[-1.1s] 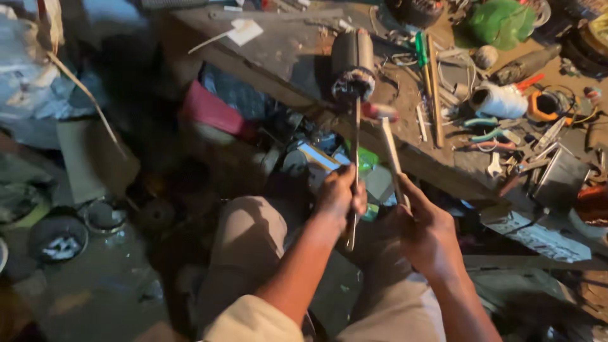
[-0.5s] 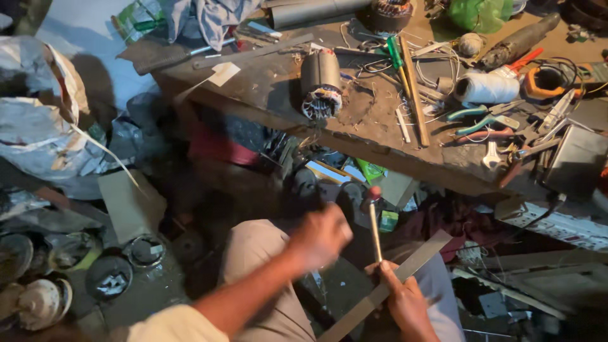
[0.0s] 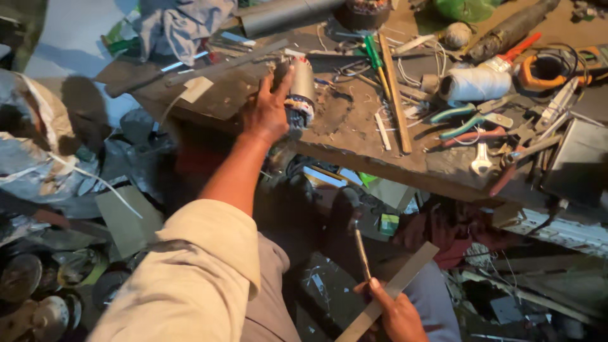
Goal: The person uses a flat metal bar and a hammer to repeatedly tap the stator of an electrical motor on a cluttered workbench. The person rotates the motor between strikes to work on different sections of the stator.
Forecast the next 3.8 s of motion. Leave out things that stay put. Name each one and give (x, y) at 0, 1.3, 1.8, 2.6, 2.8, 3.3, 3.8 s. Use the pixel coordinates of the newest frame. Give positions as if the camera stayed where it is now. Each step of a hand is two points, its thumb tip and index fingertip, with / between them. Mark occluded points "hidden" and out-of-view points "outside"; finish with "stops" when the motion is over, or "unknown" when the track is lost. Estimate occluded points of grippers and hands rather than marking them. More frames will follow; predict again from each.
cylindrical motor stator: (297, 90) (285, 85) stops
flat metal bar: (385, 296) (375, 285) (289, 207) (290, 187) (291, 189) (281, 187) (284, 187)
red-headed hammer with metal handle: (362, 255) (346, 229) (358, 235) (345, 241) (346, 223) (294, 184) (326, 179)
left hand: (282, 113)/(292, 67) (350, 317)/(351, 318) (290, 209)/(292, 220) (293, 184)/(295, 194) (292, 185)/(295, 194) (283, 179)/(286, 190) (281, 182)/(286, 195)
right hand: (373, 279)/(359, 291) (364, 263)/(349, 262) (348, 272)/(365, 234) (337, 281)/(352, 243) (341, 267)/(351, 231) (308, 232)/(305, 200) (331, 236)/(337, 201)

